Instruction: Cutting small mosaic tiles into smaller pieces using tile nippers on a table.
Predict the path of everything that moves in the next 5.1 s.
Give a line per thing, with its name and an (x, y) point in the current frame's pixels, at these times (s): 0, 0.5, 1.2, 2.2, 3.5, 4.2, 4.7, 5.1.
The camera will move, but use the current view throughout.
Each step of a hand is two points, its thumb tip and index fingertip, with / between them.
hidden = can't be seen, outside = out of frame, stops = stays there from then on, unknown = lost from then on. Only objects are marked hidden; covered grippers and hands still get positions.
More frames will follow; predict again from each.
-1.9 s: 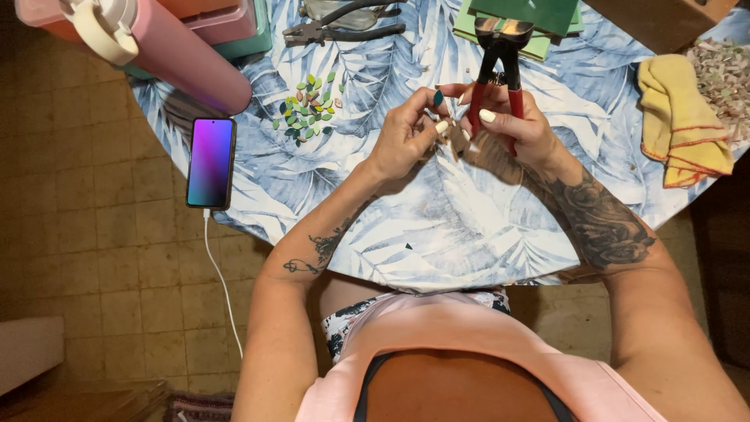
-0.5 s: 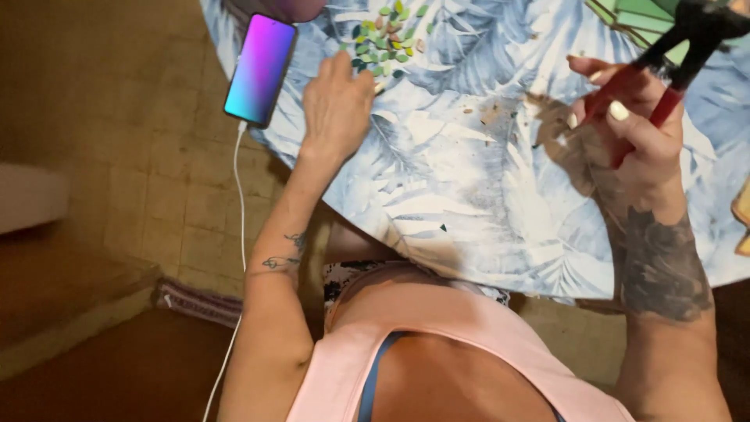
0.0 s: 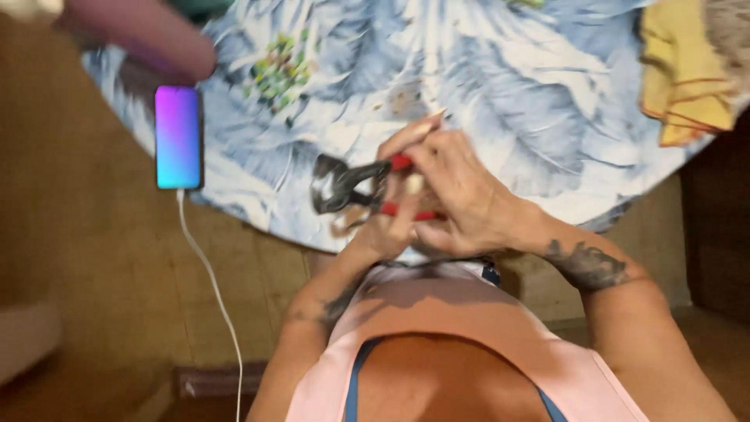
red-handled tile nippers: (369, 188) (252, 191) (245, 185) (250, 180) (257, 175) (277, 177) (473, 100) (563, 61)
yellow cloth: (683, 73) (663, 42) (352, 201) (582, 37) (538, 73) (645, 40) (662, 56) (662, 56)
left hand: (409, 169)/(426, 142) (271, 194)/(293, 196) (230, 198)/(257, 199) (257, 195)/(280, 198) (252, 193)/(276, 192) (283, 199)/(293, 191) (484, 181)/(456, 117) (473, 163)/(471, 142)
right hand: (410, 211)/(388, 161) (677, 68)/(681, 22) (346, 228)/(332, 220) (565, 81)/(554, 51) (522, 121)/(500, 89) (576, 65)/(596, 21) (464, 163)/(480, 90) (548, 121)/(584, 64)

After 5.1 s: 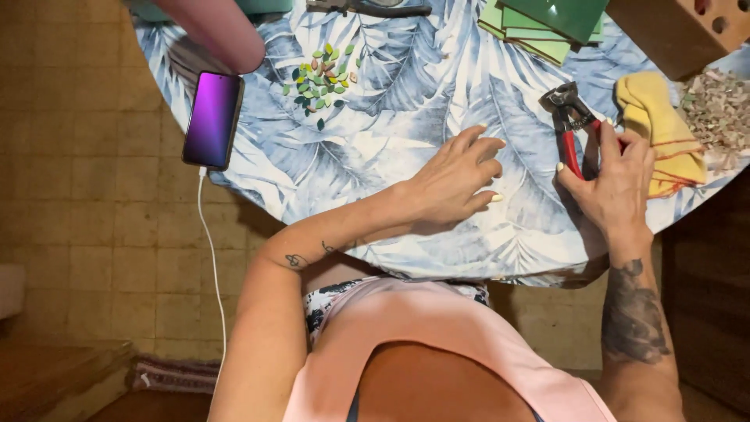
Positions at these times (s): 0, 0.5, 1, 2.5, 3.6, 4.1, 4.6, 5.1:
red-handled tile nippers: (577, 122) (567, 107) stops
dark green rectangular glass tile: (560, 14) (560, 14) (541, 3) (550, 6) (549, 8) (546, 10) (537, 16) (469, 25)
left hand: (492, 196)/(493, 177) (496, 60)/(488, 29) (498, 46)/outside (495, 62)/(489, 8) (499, 55)/outside (495, 58)/(493, 5) unknown
right hand: (563, 170)/(601, 126) (571, 88)/(615, 54) (529, 46)/outside (572, 19)/(589, 33) (602, 9)/(599, 33) (602, 5)/outside outside outside

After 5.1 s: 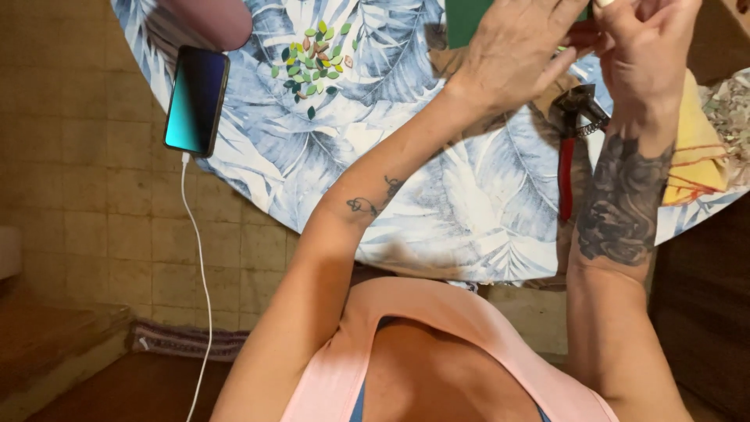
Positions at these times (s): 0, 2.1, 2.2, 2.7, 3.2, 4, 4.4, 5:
dark green rectangular glass tile: (480, 18) (428, 156) (428, 156) (428, 156) (442, 139) (439, 161) stops
black-handled pliers: hidden hidden outside (411, 98) stops
clear-handled glass cutter: hidden hidden outside (425, 70) (474, 170) (471, 214) (470, 217) (465, 217)
left hand: (580, 53)/outside (355, 0)/outside outside (417, 15)/(424, 7) (450, 190)/(450, 159) (412, 234)/(401, 177) (411, 238)/(402, 179) (407, 246)/(402, 184)

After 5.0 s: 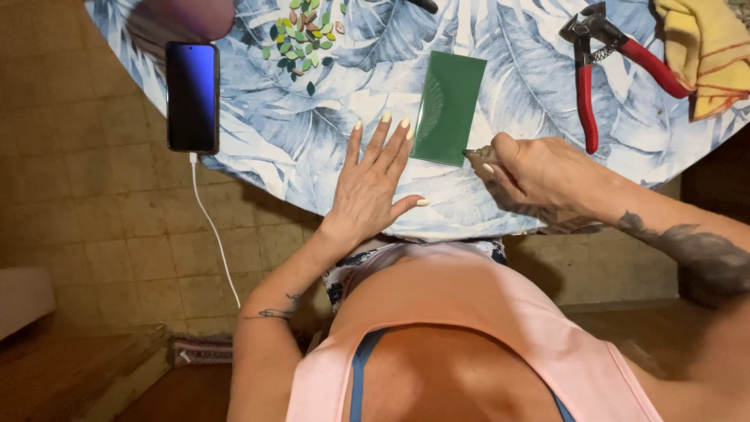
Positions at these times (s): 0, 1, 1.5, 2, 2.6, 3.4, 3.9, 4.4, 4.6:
black-handled pliers: (424, 5) (424, 5) (424, 5) (424, 5) (424, 5) (424, 5) (424, 5) (424, 5) outside
clear-handled glass cutter: (486, 157) (474, 157) (459, 156) (444, 155) (431, 157) (507, 166) (453, 55) outside outside
left hand: (429, 200)/(413, 135) (434, 218)/(412, 134) (433, 220)/(411, 135) (433, 223)/(411, 134) (434, 221)/(410, 136) (434, 212)/(413, 136) (470, 172)/(435, 112) (465, 149)/(433, 86) (464, 151)/(427, 73)
right hand: (492, 172)/(504, 159) (483, 170)/(498, 161) (463, 172)/(483, 156) (452, 170)/(472, 153) (436, 169)/(456, 150) (509, 165)/(514, 142) unknown

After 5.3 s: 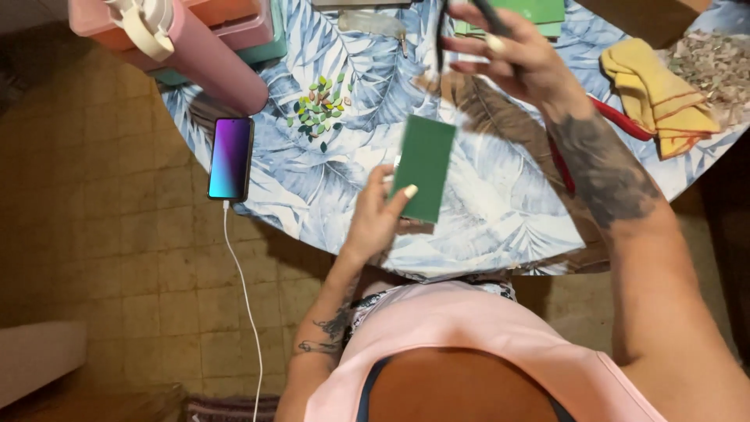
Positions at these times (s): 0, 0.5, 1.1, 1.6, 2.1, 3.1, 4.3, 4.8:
dark green rectangular glass tile: (423, 169) (384, 73) (395, 81) (418, 87) (423, 87) (427, 91) (441, 110) (501, 59)
black-handled pliers: (463, 12) (479, 153) (484, 146) (479, 152) (479, 154) (478, 155) (490, 163) (529, 159)
left hand: (411, 185)/(405, 175) (380, 122)/(349, 85) (380, 124)/(369, 96) (397, 130)/(392, 103) (400, 130)/(397, 106) (404, 131)/(405, 111) (424, 144)/(420, 136) (466, 84)/(469, 85)
right hand: (486, 46)/(456, 11) (517, 178)/(488, 168) (517, 163)/(496, 158) (513, 173)/(487, 162) (514, 174)/(490, 161) (513, 174)/(504, 140) (525, 187)/(517, 170) (553, 195)/(522, 166)

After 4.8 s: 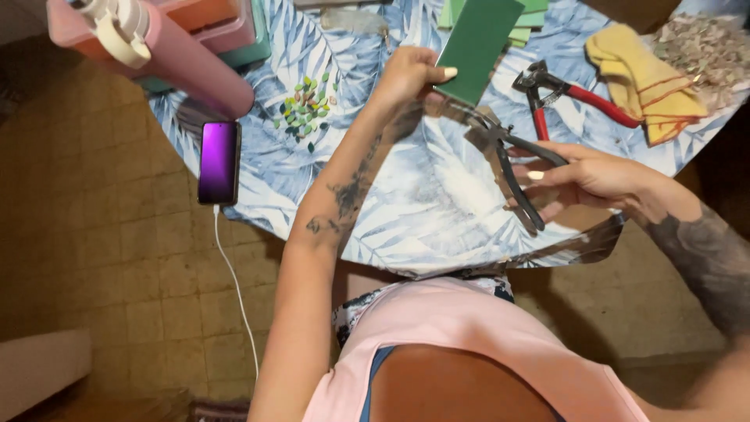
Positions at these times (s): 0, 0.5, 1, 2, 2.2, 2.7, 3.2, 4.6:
red-handled tile nippers: (548, 94) (548, 94) (548, 94) (488, 87) (469, 73) (443, 56) (444, 65) (439, 67)
dark green rectangular glass tile: (478, 47) outside outside outside stops
black-handled pliers: (506, 147) (540, 81) (534, 50) outside stops
narrow dark green glass strip: hidden hidden hidden (411, 67) (399, 62) (375, 61) (379, 65) (381, 73)
left hand: (446, 74)/(448, 75) (473, 21)/(463, 26) (472, 16)/(451, 3) (418, 68)/(409, 58) (401, 64)/(399, 51) (374, 57)/(367, 45) (380, 63)/(373, 53) (379, 66)/(384, 57)
right hand: (534, 182)/(504, 154) (555, 115)/(534, 80) unknown

